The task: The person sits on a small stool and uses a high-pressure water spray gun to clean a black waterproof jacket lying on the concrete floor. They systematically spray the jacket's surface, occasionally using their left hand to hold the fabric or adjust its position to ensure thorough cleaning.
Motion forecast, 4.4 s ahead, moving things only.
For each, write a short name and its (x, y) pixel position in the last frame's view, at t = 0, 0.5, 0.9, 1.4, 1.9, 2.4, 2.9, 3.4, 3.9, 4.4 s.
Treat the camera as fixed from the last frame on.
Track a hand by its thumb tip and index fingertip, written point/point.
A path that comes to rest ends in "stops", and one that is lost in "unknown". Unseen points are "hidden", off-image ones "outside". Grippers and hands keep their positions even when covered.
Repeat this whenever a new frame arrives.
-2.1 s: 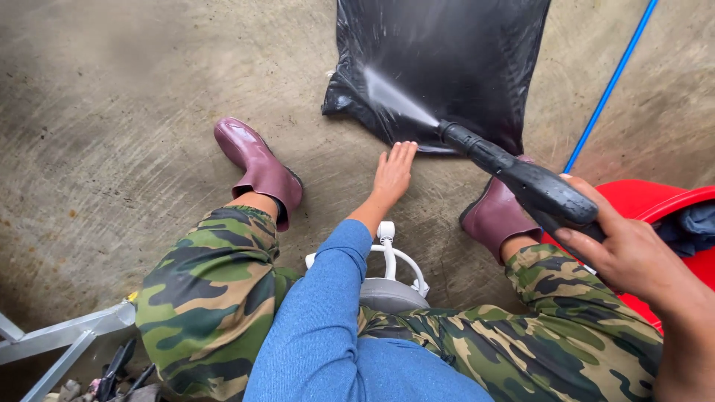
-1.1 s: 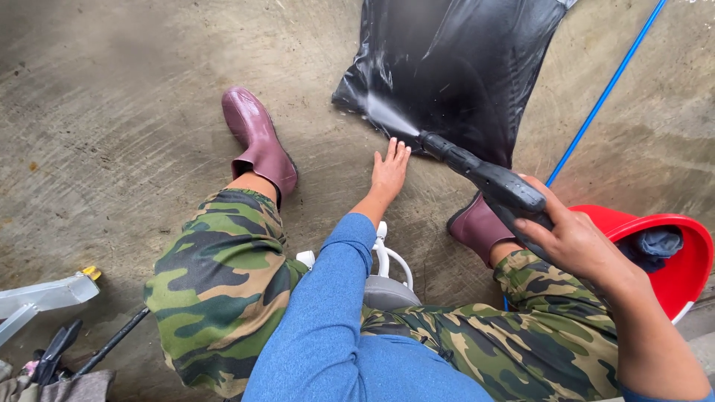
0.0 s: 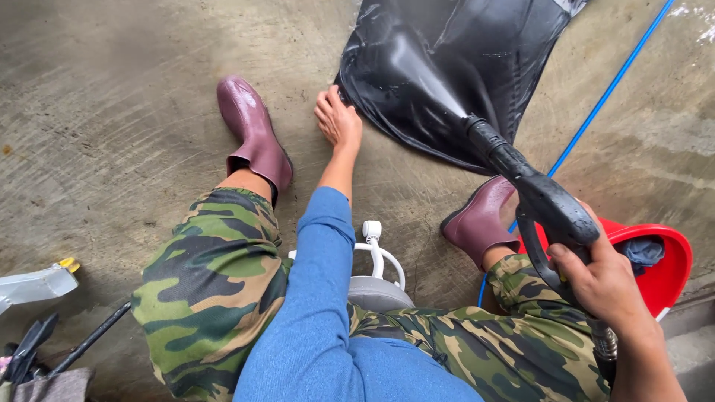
black pressure washer spray gun: (541, 195) (543, 201) (545, 206) (595, 223) (598, 249) (577, 272) (522, 253) (535, 242) (547, 247) (528, 232)
black jacket with grey stripes: (452, 67) (453, 63) (436, 50) (437, 17) (448, 25) (435, 60) stops
left hand: (350, 110)/(337, 88) (340, 93)/(336, 93) (311, 73)/(309, 67) (443, 139)/(447, 107) (445, 148)/(445, 150) (427, 196)/(436, 188) (426, 217)/(430, 202) (425, 214)/(432, 203) (419, 177)/(426, 162) (424, 195)/(432, 172)
right hand: (558, 249)/(578, 204) (561, 253)/(580, 210) (558, 255)/(575, 216) (605, 278)/(621, 261) (606, 313)/(640, 275) (589, 336)/(616, 289) (539, 299)/(552, 266) (554, 301)/(563, 293) (560, 306)/(574, 295) (543, 287)/(559, 267)

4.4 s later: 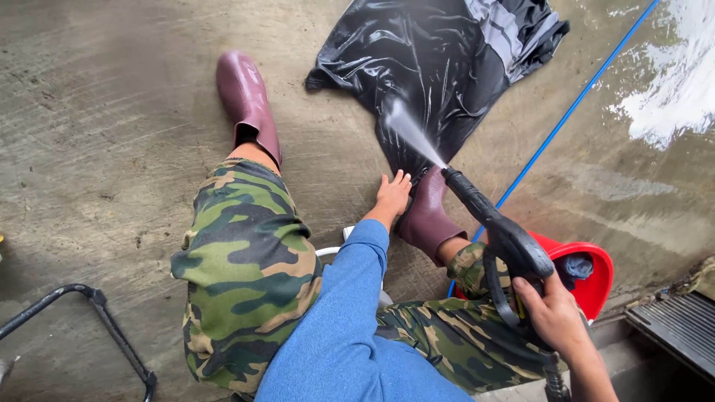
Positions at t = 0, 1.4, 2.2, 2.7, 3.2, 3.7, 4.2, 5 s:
black pressure washer spray gun: (506, 234) (484, 197) (455, 199) (456, 205) (456, 202) (464, 198) (460, 190) (450, 187)
left hand: (402, 201)/(411, 181) (315, 81)/(309, 69) (305, 48)/(305, 41) (307, 50)/(308, 46) (291, 55)/(306, 52) (317, 84)/(317, 67) (314, 82)/(309, 68) (338, 110)/(334, 97)
right hand: (519, 283)/(530, 267) (497, 246)/(499, 235) (472, 240)/(477, 202) (471, 246)/(477, 209) (469, 244)/(476, 206) (479, 244)/(490, 204) (471, 232)/(481, 193) (465, 231)/(477, 191)

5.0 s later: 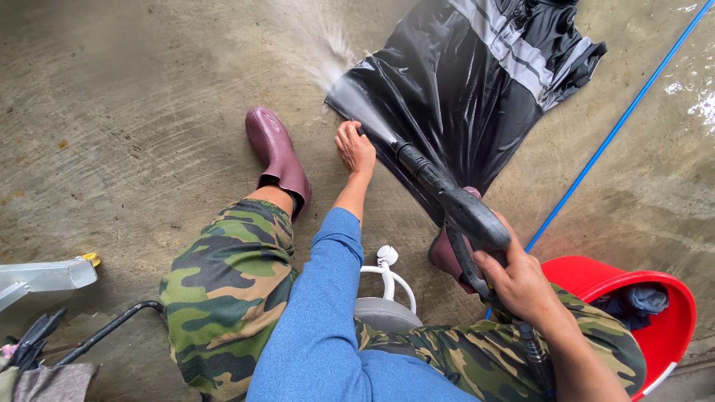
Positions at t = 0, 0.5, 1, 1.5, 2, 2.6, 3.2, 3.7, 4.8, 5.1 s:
black pressure washer spray gun: (463, 208) (529, 228) (580, 299) (564, 299) (557, 309) (550, 333) (563, 315) (583, 267) (571, 252) (602, 262)
black jacket with grey stripes: (460, 84) (456, 87) (439, 92) (416, 123) (447, 90) (513, 124) stops
left hand: (363, 138)/(358, 126) (364, 163)/(374, 140) (360, 184)/(363, 167) (414, 218)/(431, 209) (438, 174)/(442, 163) outside outside (711, 38)/outside (710, 40)/outside outside
right hand: (479, 253)/(493, 212) (534, 270)/(529, 267) (573, 338)/(558, 331) (559, 336)/(541, 333) (553, 348)/(538, 345) (549, 363)/(537, 360) (563, 335)/(552, 339) (579, 287)/(574, 285) (568, 275)/(560, 276) (594, 295)/(574, 298)

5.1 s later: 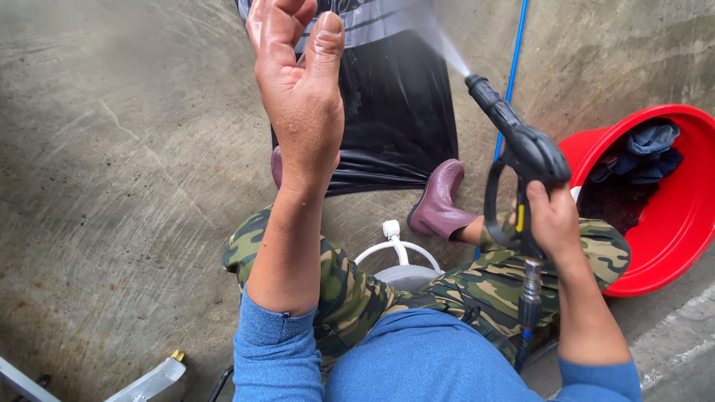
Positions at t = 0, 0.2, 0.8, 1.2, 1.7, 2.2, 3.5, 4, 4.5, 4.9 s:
black pressure washer spray gun: (527, 150) (515, 199) (480, 162) (493, 131) (462, 183) (462, 131) (445, 169) (448, 173) (433, 199) (439, 187)
black jacket with grey stripes: (380, 89) (380, 89) (380, 89) (380, 89) (380, 89) (380, 89) (380, 89) (380, 89) (355, 81) (370, 102)
left hand: (332, 18)/outside (329, 15)/(324, 5) (329, 13)/(330, 30) (323, 14)/(326, 14) (321, 12)/(321, 22) (301, 13)/(305, 14) (312, 30)/(311, 3) (343, 206)/(340, 176) (345, 195)/(354, 183) (398, 212)/(410, 197)
right hand: (533, 181)/(524, 192) (520, 221)/(520, 214) (489, 188)/(496, 176) (498, 164)/(500, 163) (470, 206)/(476, 192) (470, 162)/(475, 160) (455, 195)/(461, 181) (462, 204)/(470, 195) (445, 226)/(451, 195) (453, 221)/(466, 205)

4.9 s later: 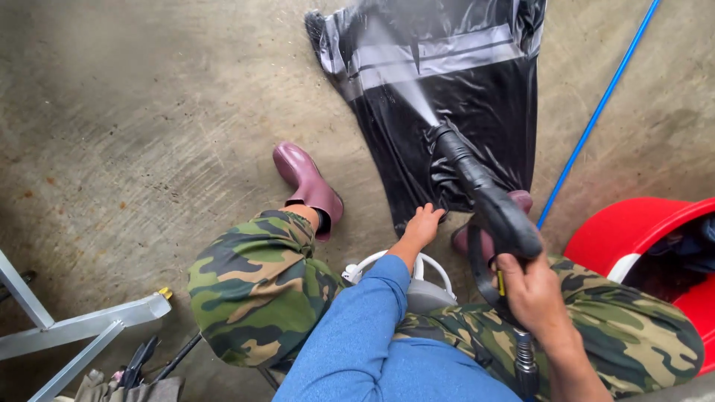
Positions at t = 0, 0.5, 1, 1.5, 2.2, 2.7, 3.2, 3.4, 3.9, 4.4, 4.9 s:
black pressure washer spray gun: (498, 214) (482, 264) (467, 228) (500, 237) (495, 196) (468, 202) (440, 220) (453, 209) (447, 223) (459, 231) (464, 227)
left hand: (428, 223)/(444, 212) (421, 237)/(423, 210) (421, 234)/(423, 212) (413, 202)/(413, 201) (425, 220)/(425, 222) (430, 195)/(426, 165) (437, 212)/(437, 185) (437, 214)/(437, 185) (439, 213)/(438, 184) (409, 181)/(396, 164) (398, 171)/(388, 150)
right hand: (505, 256)/(520, 242) (494, 299)/(507, 268) (471, 257)/(488, 223) (510, 269)/(521, 268) (504, 231)/(526, 199) (478, 241)/(492, 196) (455, 259)/(459, 209) (467, 251)/(473, 203) (462, 263)/(467, 215) (469, 269)/(481, 223) (476, 265)/(488, 219)

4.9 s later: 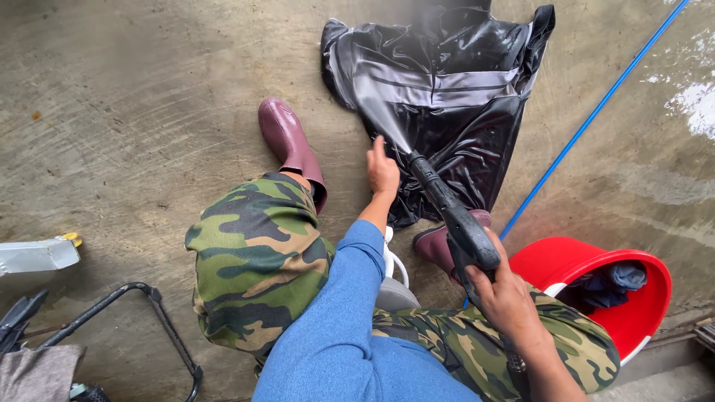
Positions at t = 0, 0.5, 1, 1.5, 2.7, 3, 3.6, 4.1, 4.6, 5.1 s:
black pressure washer spray gun: (465, 229) (442, 217) (452, 217) (449, 211) (462, 208) (460, 207) (461, 206) (442, 202) (446, 186) (484, 214)
left hand: (384, 160)/(380, 136) (402, 168)/(394, 141) (397, 166)/(395, 147) (393, 170)/(394, 146) (393, 175)/(395, 148) (393, 174)/(395, 148) (392, 172)/(395, 148) (391, 171)/(393, 150) (390, 172)/(392, 149) (359, 177)/(358, 155)
right hand: (472, 267)/(488, 226) (449, 256)/(464, 217) (456, 253)/(474, 217) (450, 244)/(468, 206) (466, 245)/(486, 211) (461, 241)/(480, 208) (464, 243)/(483, 211) (447, 236)/(464, 201) (456, 226)/(473, 191) (486, 251)/(499, 234)

